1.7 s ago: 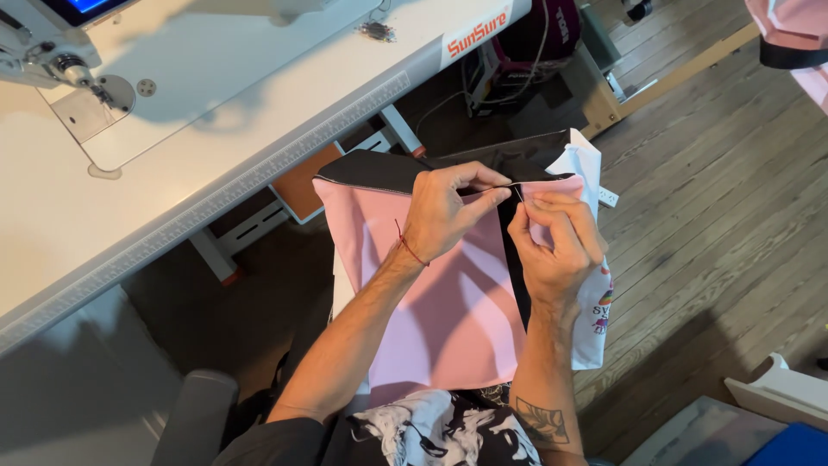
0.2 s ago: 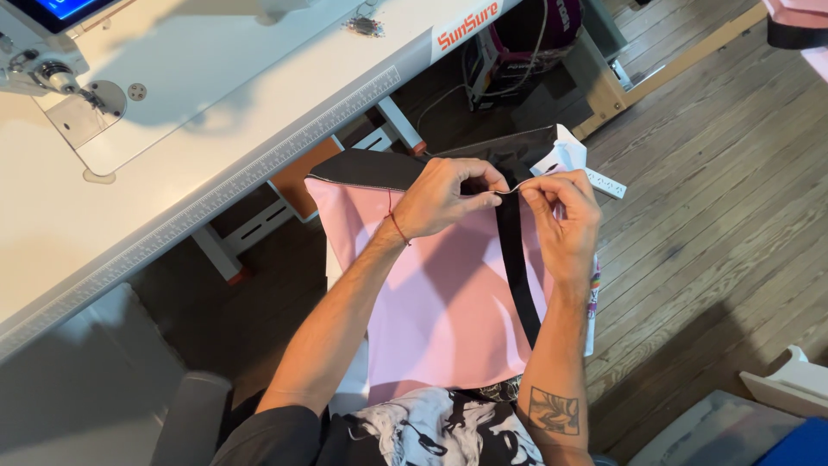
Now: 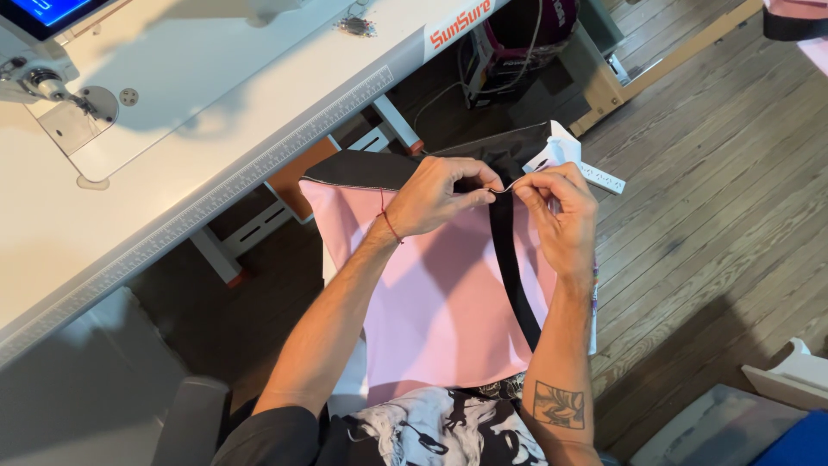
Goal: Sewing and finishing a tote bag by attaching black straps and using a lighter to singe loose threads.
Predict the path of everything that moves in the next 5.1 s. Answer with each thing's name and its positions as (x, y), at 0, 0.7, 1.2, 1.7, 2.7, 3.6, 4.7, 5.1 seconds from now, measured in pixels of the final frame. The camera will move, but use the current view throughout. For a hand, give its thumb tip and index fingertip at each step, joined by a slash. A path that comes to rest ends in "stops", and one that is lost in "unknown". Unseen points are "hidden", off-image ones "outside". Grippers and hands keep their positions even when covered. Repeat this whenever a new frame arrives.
pink and white tote bag with black straps: (453, 265) (455, 264) (455, 263) (455, 264) (457, 264) (459, 267) (595, 319) (627, 400)
left hand: (491, 199)/(496, 185) (490, 198)/(498, 187) (491, 192)/(496, 182) (489, 193)/(496, 186) (499, 193)/(496, 180) (510, 199)/(503, 159) (625, 302)/(632, 284) (656, 380)/(666, 372)
right hand: (518, 188)/(521, 181) (516, 188)/(520, 180) (504, 196)/(525, 176) (503, 196)/(519, 180) (506, 202)/(533, 175) (519, 200)/(537, 161) (654, 306)/(669, 305) outside

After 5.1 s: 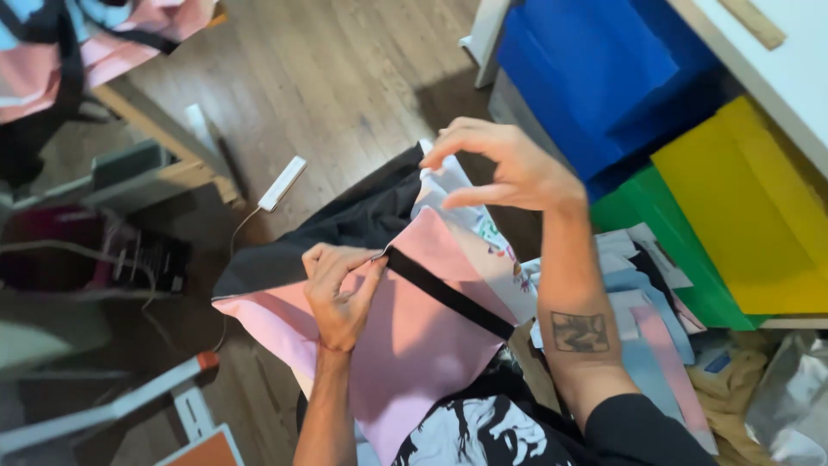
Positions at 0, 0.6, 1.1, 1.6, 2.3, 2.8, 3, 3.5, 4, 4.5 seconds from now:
pink and white tote bag with black straps: (395, 291) (401, 292) (374, 283) (356, 299) (353, 300) (360, 297) (357, 298) (351, 299) (351, 297) (357, 274)
green lighter: hidden hidden (537, 63) (402, 185) (401, 177) (410, 174) (411, 180) (394, 204) (439, 176) (441, 280)
left hand: (382, 261)/(372, 256) (401, 260)/(391, 256) (396, 239)/(384, 236) (381, 250)/(369, 243) (387, 245)/(326, 219) (386, 248)/(340, 217) (382, 247)/(336, 218) (389, 246)/(338, 216) (383, 236)/(341, 212) (396, 271)/(385, 255)
right hand: (443, 204)/(430, 167) outside/(824, 39) (563, 49)/(529, 77) (405, 206)/(398, 178) (403, 190)/(397, 162) (414, 182)/(405, 162) (417, 192)/(408, 161) (410, 208)/(402, 175) (433, 199)/(433, 171) (446, 249)/(455, 297)

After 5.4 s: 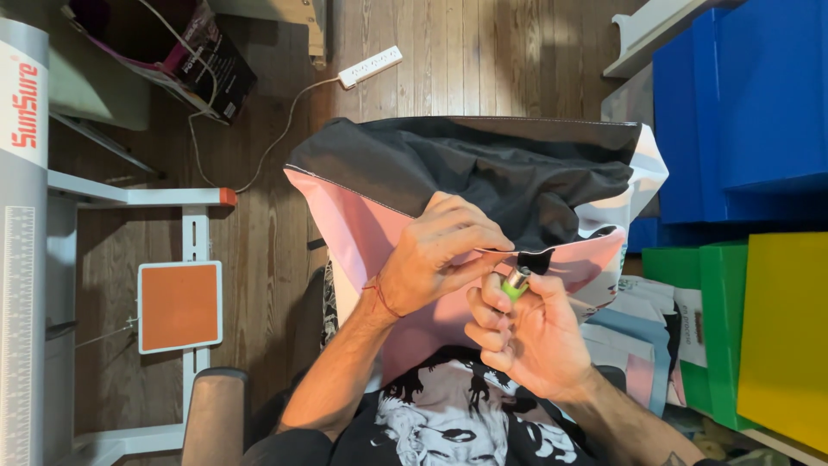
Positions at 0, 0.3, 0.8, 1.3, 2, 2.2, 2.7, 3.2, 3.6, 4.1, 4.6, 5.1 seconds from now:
pink and white tote bag with black straps: (466, 241) (465, 241) (465, 244) (465, 240) (462, 245) (462, 244) (469, 252) (460, 255) (450, 253) (447, 250) (448, 243) (449, 239)
green lighter: (514, 286) (519, 296) (508, 291) (508, 287) (519, 291) (521, 292) (766, 166) outside (570, 330) (525, 322) (510, 290) (510, 289)
left hand: (501, 261)/(502, 247) (498, 262)/(498, 246) (496, 265)/(494, 247) (493, 264)/(494, 251) (492, 267)/(490, 253) (491, 264)/(490, 253) (486, 270)/(484, 262) (476, 275)/(479, 259) (467, 264)/(468, 250) (469, 262)/(470, 250) (478, 271)/(479, 254) (479, 270)/(480, 252)
right hand: (530, 269)/(514, 313) (538, 263)/(520, 319) (521, 270)/(510, 312) (520, 268)/(511, 310) (529, 271)/(521, 311) (531, 270)/(523, 313) (794, 154)/(746, 139) outside/(726, 19) (581, 351)/(504, 290) (553, 313)/(518, 352) (526, 269)/(519, 318) (530, 269)/(514, 316)

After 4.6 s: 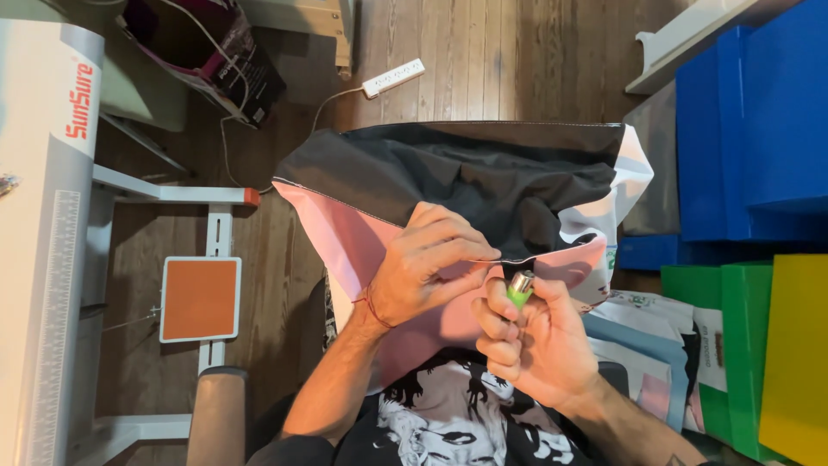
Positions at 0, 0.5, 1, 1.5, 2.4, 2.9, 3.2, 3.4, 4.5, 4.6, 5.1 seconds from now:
green lighter: (517, 293) (518, 292) (517, 289) (520, 295) (506, 300) (498, 300) (523, 308) (553, 297) (510, 293) stops
left hand: (487, 271)/(489, 253) (488, 270)/(491, 251) (487, 275)/(490, 253) (482, 277)/(483, 257) (486, 280)/(481, 256) (483, 280)/(479, 254) (476, 262)/(477, 247) (473, 252)/(475, 239) (474, 258)/(474, 244) stops
right hand: (535, 272)/(525, 321) (539, 273)/(520, 319) (535, 272)/(518, 310) (537, 273)/(525, 316) (521, 276)/(511, 320) (514, 277)/(504, 321) (568, 270)/(518, 331) (583, 270)/(549, 321) (527, 273)/(509, 316) (532, 277)/(511, 318) (532, 282)/(505, 306)

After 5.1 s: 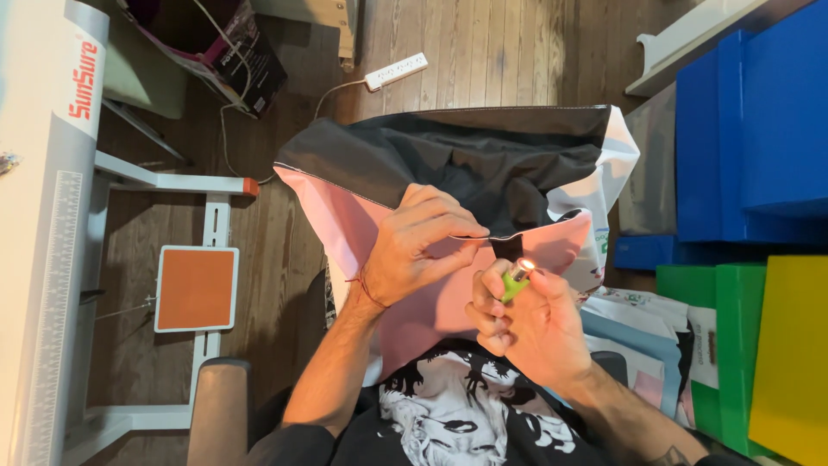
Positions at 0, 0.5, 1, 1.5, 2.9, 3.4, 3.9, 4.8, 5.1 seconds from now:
pink and white tote bag with black straps: (455, 230) (455, 225) (456, 224) (456, 225) (444, 237) (438, 242) (413, 265) (251, 324) (236, 331)
green lighter: (512, 282) (496, 294) (491, 293) (497, 294) hidden hidden hidden (20, 81) outside
left hand: (475, 250)/(475, 235) (479, 268)/(483, 246) (480, 276)/(484, 252) (481, 276)/(478, 255) (443, 227)/(447, 218) (436, 224)/(436, 218) (412, 243)/(406, 236) (218, 309)/(198, 313) (197, 294)/(164, 294)
right hand: (535, 273)/(507, 297) (512, 274)/(495, 308) (509, 271)/(487, 304) (515, 272)/(492, 302) unknown

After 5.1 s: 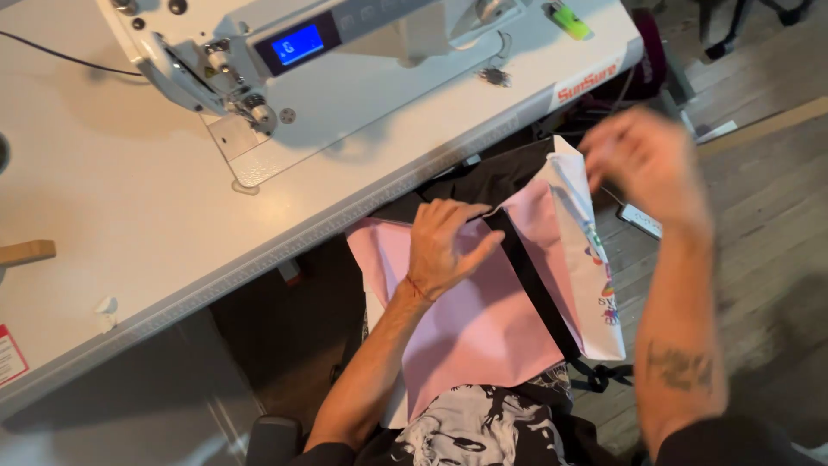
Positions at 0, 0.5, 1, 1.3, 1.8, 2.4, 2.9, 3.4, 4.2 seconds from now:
pink and white tote bag with black straps: (485, 278) (484, 279) (504, 270) (544, 267) (701, 347) (567, 342) (539, 351) (511, 332) (590, 369)
left hand: (496, 232)/(484, 210) (522, 182)/(514, 179) (563, 186)/(554, 179) (597, 179)/(585, 172) (489, 173)/(470, 173) (438, 261)/(429, 258) (441, 326)/(430, 321) (419, 348)/(422, 337) (383, 335)/(389, 291)
right hand: (594, 153)/(589, 140) (544, 336)/(566, 315) (553, 343)/(573, 346) (604, 361)/(623, 366) outside (747, 436)/(809, 418) (562, 404)/(574, 364) (611, 416)/(621, 393) (777, 388)/(774, 391)

